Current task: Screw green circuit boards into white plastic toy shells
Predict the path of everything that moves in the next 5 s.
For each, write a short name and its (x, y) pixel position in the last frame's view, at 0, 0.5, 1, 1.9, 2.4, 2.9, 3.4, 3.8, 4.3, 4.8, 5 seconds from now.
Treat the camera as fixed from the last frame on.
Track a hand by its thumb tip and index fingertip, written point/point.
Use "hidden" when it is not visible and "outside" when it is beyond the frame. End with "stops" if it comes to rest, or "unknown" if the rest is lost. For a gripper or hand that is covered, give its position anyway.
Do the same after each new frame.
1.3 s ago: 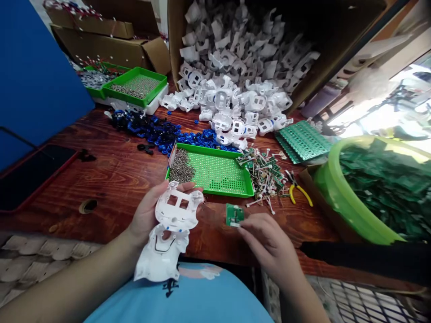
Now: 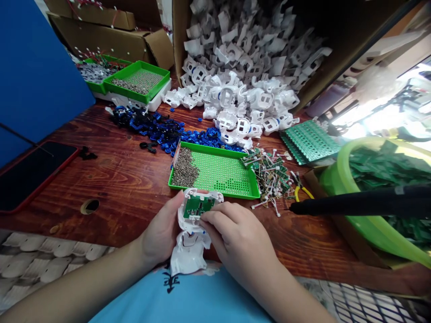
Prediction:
white plastic toy shell: (193, 231) (192, 232) (191, 234) (194, 235) (167, 225) (130, 220) (133, 218) (145, 215) (160, 221) (194, 229) (225, 237)
large green circuit board: (199, 206) (195, 210) (196, 213) (198, 213) (172, 199) (130, 198) (129, 195) (143, 190) (161, 196) (197, 205) (230, 216)
blue plastic button: hidden hidden hidden hidden hidden hidden hidden (148, 226) (161, 228) (191, 232) (219, 239)
left hand: (190, 192)/(211, 192) (197, 209)/(198, 199) (196, 213)/(198, 203) (198, 223)/(200, 206) (176, 207)/(177, 194) (134, 216)/(134, 196) (139, 230)/(139, 198) (158, 227)/(154, 192) (169, 234)/(163, 190) (197, 232)/(199, 206) (226, 247)/(230, 223)
right hand: (206, 220)/(203, 219) (220, 218)/(219, 211) (207, 213)/(211, 207) (208, 218)/(210, 210) (189, 197)/(189, 187) (202, 135)/(205, 133) (200, 135)/(204, 134) (150, 239)/(150, 229) (167, 238)/(165, 226) (267, 217)/(268, 212) (276, 218)/(274, 212)

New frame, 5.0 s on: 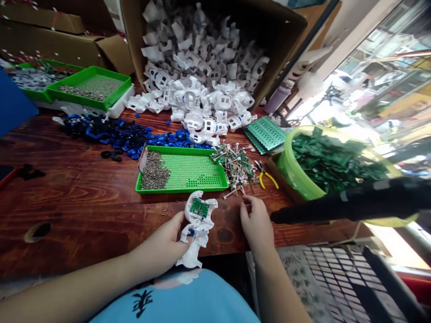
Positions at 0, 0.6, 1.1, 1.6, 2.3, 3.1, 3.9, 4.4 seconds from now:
large green circuit board: (199, 208) (192, 207) stops
small circuit board with wire: hidden (242, 194) (227, 206) (186, 212) (166, 232) (181, 234) (210, 207) (211, 202)
black plastic bracket: hidden hidden hidden hidden hidden hidden (115, 154) (129, 183)
left hand: (198, 237)/(202, 215) (188, 230)/(181, 202) (167, 210)/(138, 173) (156, 221)/(166, 202) (159, 241)/(169, 227) (170, 232)/(181, 228) (119, 152)/(117, 149) (133, 179)/(131, 173)
right hand: (244, 203)/(243, 199) (239, 197)/(239, 199) (236, 211)/(236, 205) (199, 215)/(201, 204) (177, 234)/(177, 222) (183, 238)/(179, 228) (212, 209)/(213, 200) (214, 208)/(213, 198)

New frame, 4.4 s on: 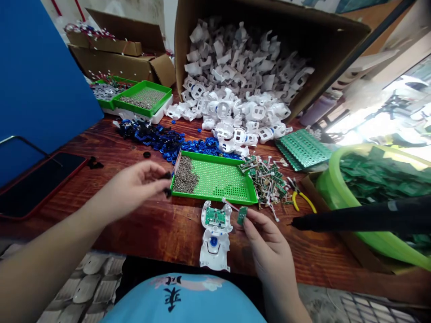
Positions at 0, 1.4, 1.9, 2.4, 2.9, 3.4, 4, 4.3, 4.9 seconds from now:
white plastic toy shell: (215, 235) (215, 235) (215, 235) (215, 235) (215, 235) (216, 235) (218, 236) (214, 241) (204, 231)
large green circuit board: (215, 217) (215, 217) (215, 217) (215, 217) (215, 217) (216, 216) (218, 218) (214, 220) (205, 210)
small circuit board with wire: (242, 215) (204, 234) (203, 223) (203, 223) (248, 211) (227, 222) (223, 243) (216, 250) (201, 241)
black plastic bracket: (168, 184) (201, 242) (201, 233) (201, 232) (245, 219) (225, 230) (222, 252) (216, 261) (200, 248)
left hand: (172, 181)/(169, 174) (205, 236)/(202, 234) (201, 226)/(198, 226) (200, 224)/(198, 225) (195, 234)/(197, 237) (211, 242)/(209, 238) (218, 245)/(219, 235) (211, 258)/(216, 231) (207, 240)/(207, 216)
right hand: (245, 223)/(244, 212) (216, 240)/(207, 234) (206, 249)/(211, 221) (205, 242)/(208, 222) (243, 227)/(252, 210) (231, 241)/(233, 223) (232, 263)/(227, 239) (227, 271)/(221, 245) (212, 261)/(207, 239)

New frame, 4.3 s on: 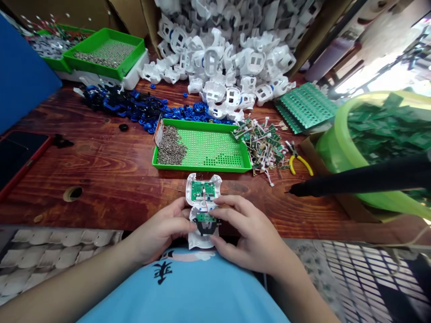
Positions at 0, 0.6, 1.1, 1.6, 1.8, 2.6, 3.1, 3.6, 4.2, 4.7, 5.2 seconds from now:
white plastic toy shell: (203, 210) (190, 201) (189, 199) (195, 200) (197, 202) (198, 205) (193, 205) (189, 206) (186, 203) (183, 200) (179, 198)
large green circuit board: (203, 190) (192, 181) (191, 179) (196, 179) (199, 181) (201, 183) (197, 182) (191, 184) (184, 182) (182, 180) (177, 178)
small circuit board with wire: (205, 218) (188, 211) (186, 208) (194, 208) (193, 212) (196, 213) (190, 213) (188, 213) (189, 210) (187, 207) (184, 206)
black plastic bracket: (205, 228) (187, 218) (187, 216) (194, 216) (194, 220) (196, 222) (192, 222) (191, 223) (192, 219) (191, 216) (189, 213)
black electric screwdriver: (365, 178) (365, 178) (365, 178) (365, 178) (365, 178) (365, 178) (365, 178) (337, 132) (311, 88) (273, 99) (304, 100)
left hand: (199, 226)/(206, 200) (194, 210)/(194, 187) (194, 208)/(190, 182) (194, 211)/(195, 188) (194, 213)/(195, 187) (196, 215)/(204, 197) (194, 214)/(189, 178) (192, 213)/(194, 197) (194, 208)/(193, 192) (193, 207)/(195, 192) (190, 206)/(192, 195)
right hand: (217, 236)/(211, 213) (201, 229)/(194, 208) (201, 230)/(193, 207) (203, 212)/(202, 209) (204, 212)/(202, 208) (204, 215)/(202, 204) (199, 218)/(196, 206) unknown

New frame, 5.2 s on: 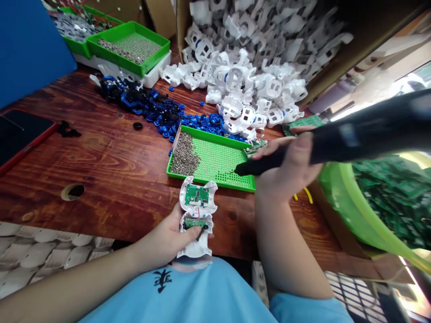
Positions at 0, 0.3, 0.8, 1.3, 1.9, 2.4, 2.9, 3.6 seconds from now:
black electric screwdriver: (337, 144) (337, 192) (323, 183) (316, 192) (336, 156) (299, 131) (331, 182) (313, 238)
right hand: (299, 139)/(295, 135) (309, 186)/(292, 165) (292, 177)/(280, 164) (273, 189)/(268, 179) (302, 150)/(297, 142) (260, 138)/(264, 135) (333, 166)/(311, 158) (271, 240)/(271, 206)

